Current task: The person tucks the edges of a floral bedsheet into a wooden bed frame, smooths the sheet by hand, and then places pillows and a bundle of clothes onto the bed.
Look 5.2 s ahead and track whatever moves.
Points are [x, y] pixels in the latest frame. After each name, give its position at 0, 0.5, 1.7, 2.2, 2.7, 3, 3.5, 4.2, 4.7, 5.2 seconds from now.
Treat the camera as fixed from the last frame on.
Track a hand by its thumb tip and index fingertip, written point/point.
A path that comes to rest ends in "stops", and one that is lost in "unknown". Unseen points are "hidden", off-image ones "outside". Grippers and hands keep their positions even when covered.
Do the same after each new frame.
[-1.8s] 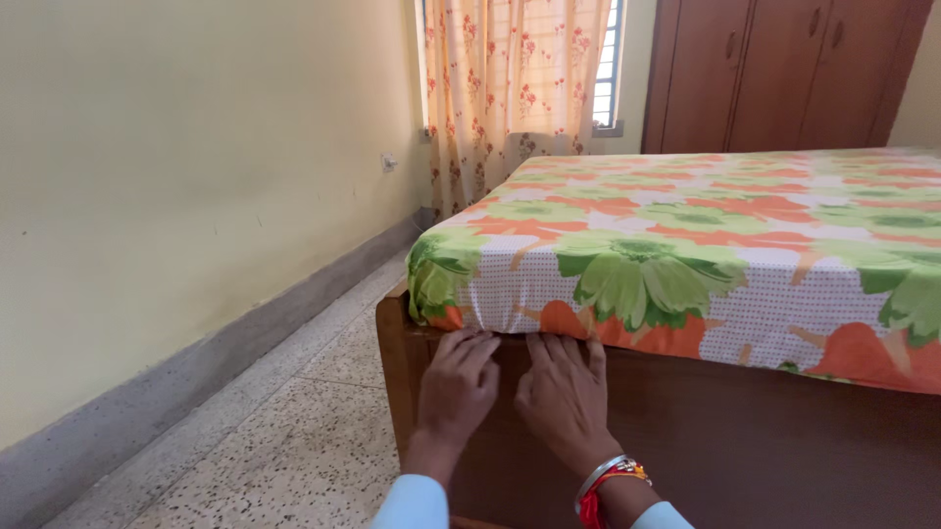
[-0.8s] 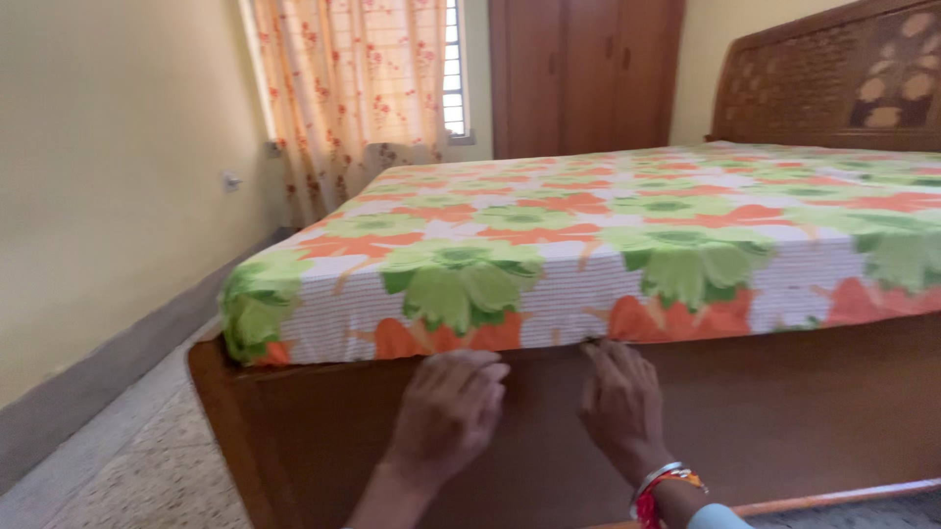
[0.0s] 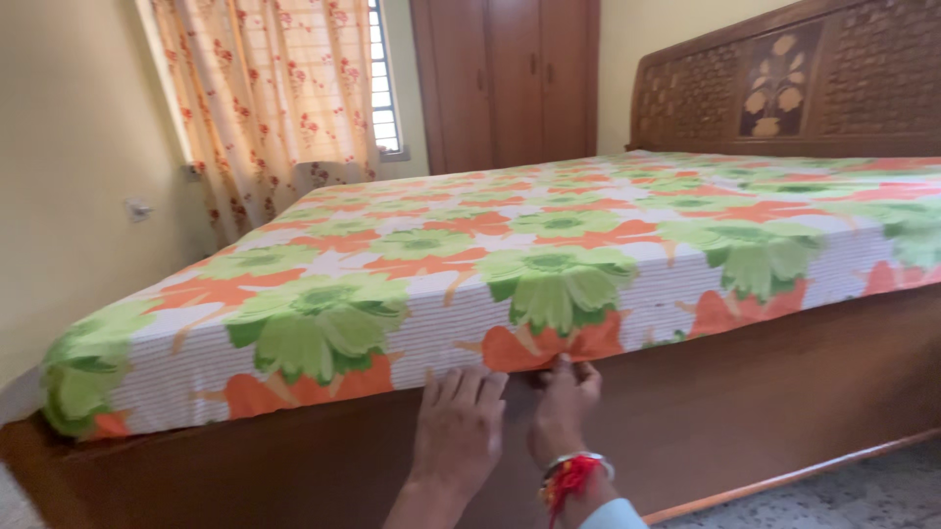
floral bedsheet: [529, 240] [484, 237] [525, 238] [518, 239] [508, 241] [515, 240] stops
left hand: [497, 406]/[496, 372] [495, 406]/[493, 387] [516, 374]/[513, 370] [537, 375]/[533, 370] [532, 367]/[520, 375] [537, 364]/[534, 369] [546, 365]/[545, 378] [543, 351]/[545, 366] [533, 363]/[547, 363] [528, 338]/[506, 327]
right hand: [565, 356]/[570, 355] [575, 344]/[579, 355] [587, 361]/[579, 356] [569, 367]/[567, 365] [585, 354]/[573, 359] [598, 350]/[591, 348] [590, 360]/[590, 361] [571, 339]/[568, 337] [571, 324]/[556, 320] [580, 321]/[552, 308]

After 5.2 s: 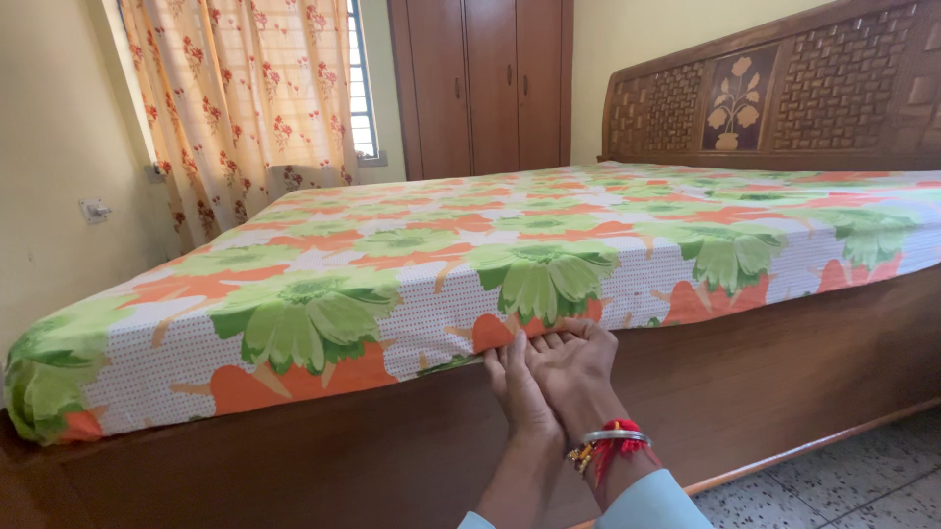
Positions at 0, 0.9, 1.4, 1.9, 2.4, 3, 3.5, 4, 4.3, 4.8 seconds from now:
floral bedsheet: [512, 240] [523, 234] [539, 236] [549, 237] [564, 234] [504, 238] [421, 217] [389, 177] [374, 182] [416, 196]
left hand: [518, 333]/[496, 323] [503, 406]/[471, 353] [495, 388]/[474, 356] [524, 351]/[492, 375] [526, 351]/[496, 376] [439, 314]/[420, 272] [198, 299]/[188, 296] [181, 327]/[148, 314] [173, 336]/[136, 336] [216, 409]/[190, 419]
right hand: [568, 317]/[541, 305] [588, 299]/[557, 288] [664, 334]/[650, 337] [682, 330]/[676, 326] [693, 334]/[686, 335] [642, 266]/[658, 243] [356, 293]/[366, 297] [402, 301]/[430, 281] [380, 321]/[405, 301] [345, 312]/[347, 293]

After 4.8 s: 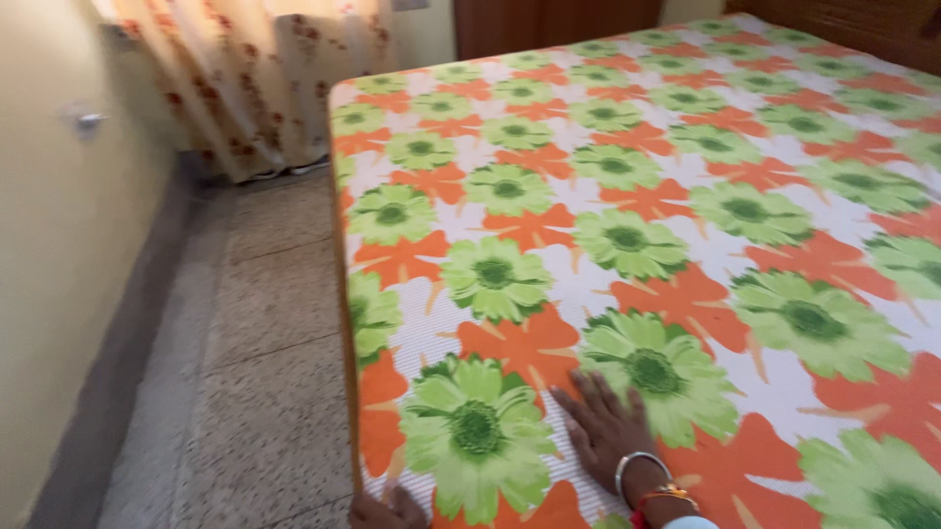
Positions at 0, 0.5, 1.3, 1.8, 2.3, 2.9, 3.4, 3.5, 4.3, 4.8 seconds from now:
floral bedsheet: [640, 228] [683, 227] [661, 225] [671, 232] [716, 258] [618, 348] [557, 380] [551, 373] [531, 309] [537, 310]
right hand: [575, 422]/[560, 381] [626, 419]/[671, 385] [668, 476]/[686, 433] [699, 507]/[743, 478] [738, 528]/[764, 490] outside outside outside [645, 508]/[694, 493] [605, 507]/[641, 493]

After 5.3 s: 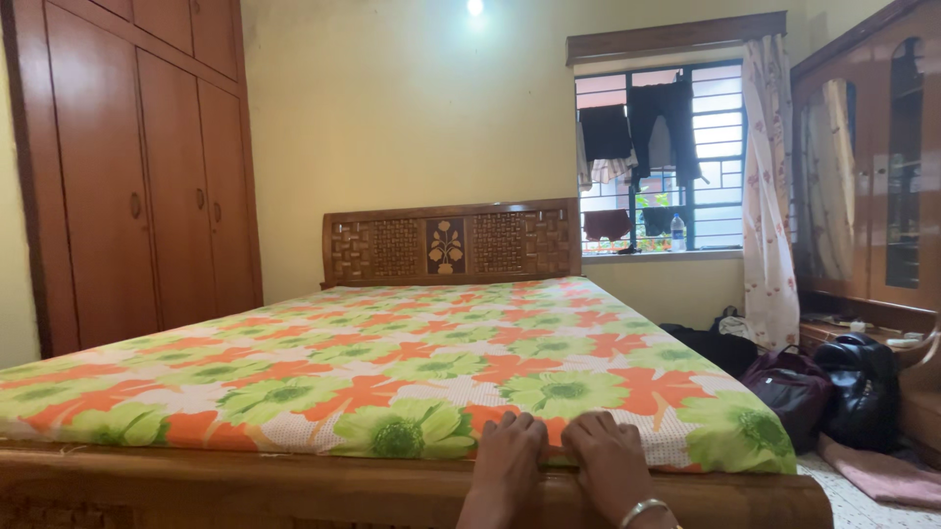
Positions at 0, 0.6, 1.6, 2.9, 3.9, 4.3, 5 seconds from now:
floral bedsheet: [419, 350] [433, 340] [445, 340] [448, 343] [478, 337] [494, 333] [445, 342]
left hand: [534, 452]/[536, 446] [543, 458]/[545, 447] [603, 421]/[599, 419] [603, 438]/[602, 437] [617, 441]/[616, 438] [630, 442]/[626, 429] [645, 467]/[630, 430]
right hand: [579, 457]/[566, 440] [666, 450]/[656, 428] [645, 426]/[639, 418] [670, 456]/[652, 434] [659, 441]/[654, 434] [669, 438]/[659, 428] [660, 459]/[654, 434]

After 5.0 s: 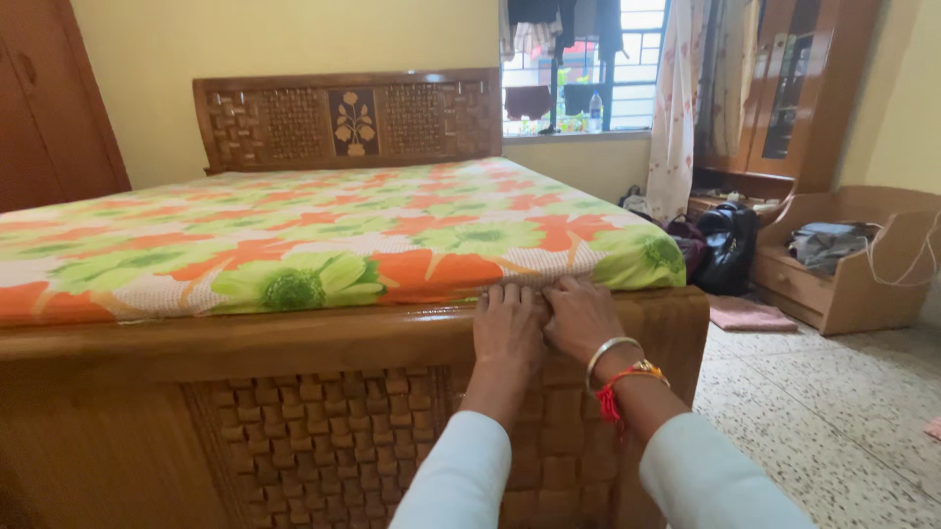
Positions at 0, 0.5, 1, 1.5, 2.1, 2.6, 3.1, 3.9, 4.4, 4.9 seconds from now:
floral bedsheet: [338, 223] [355, 219] [362, 224] [352, 223] [354, 215] [339, 219] [348, 217] [327, 219] [322, 218] [385, 214]
left hand: [537, 325]/[525, 296] [538, 328]/[513, 292] [542, 335]/[514, 297] [524, 312]/[475, 294] [462, 294]/[456, 281] [459, 279]/[456, 271] [458, 275]/[455, 270] [434, 286]/[429, 276] [422, 281]/[418, 276] [431, 277]/[430, 266]
right hand: [550, 318]/[547, 297] [547, 299]/[548, 291] [598, 303]/[591, 290] [585, 308]/[591, 291] [487, 292]/[489, 272] [487, 274]/[487, 268] [473, 280]/[470, 271] [449, 288]/[442, 280] [457, 297]/[452, 277] [461, 278]/[455, 272]

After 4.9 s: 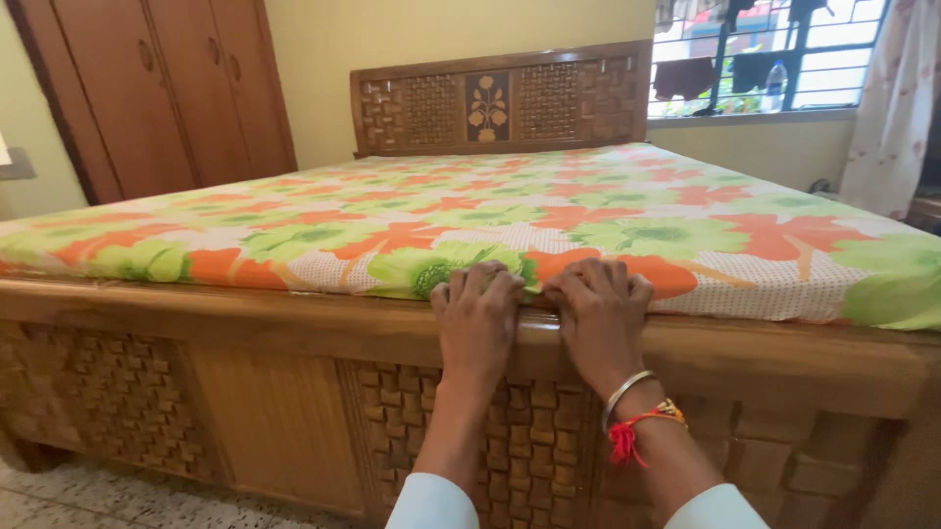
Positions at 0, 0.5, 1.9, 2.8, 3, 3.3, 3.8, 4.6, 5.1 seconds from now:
floral bedsheet: [470, 209] [517, 196] [424, 208] [410, 208] [404, 205] [411, 203] [393, 199] [413, 194] [423, 186]
left hand: [518, 292]/[517, 278] [519, 292]/[520, 286] [456, 288]/[452, 283] [401, 297]/[396, 293] [398, 294]/[390, 279] [385, 280]/[377, 269] [421, 289]/[412, 275] [431, 287]/[434, 270] [429, 287]/[433, 277]
right hand: [556, 298]/[549, 290] [567, 298]/[564, 290] [490, 298]/[483, 282] [512, 295]/[499, 290] [474, 294]/[466, 271] [427, 289]/[421, 280] [458, 291]/[449, 275] [445, 296]/[448, 281] [475, 295]/[482, 294]

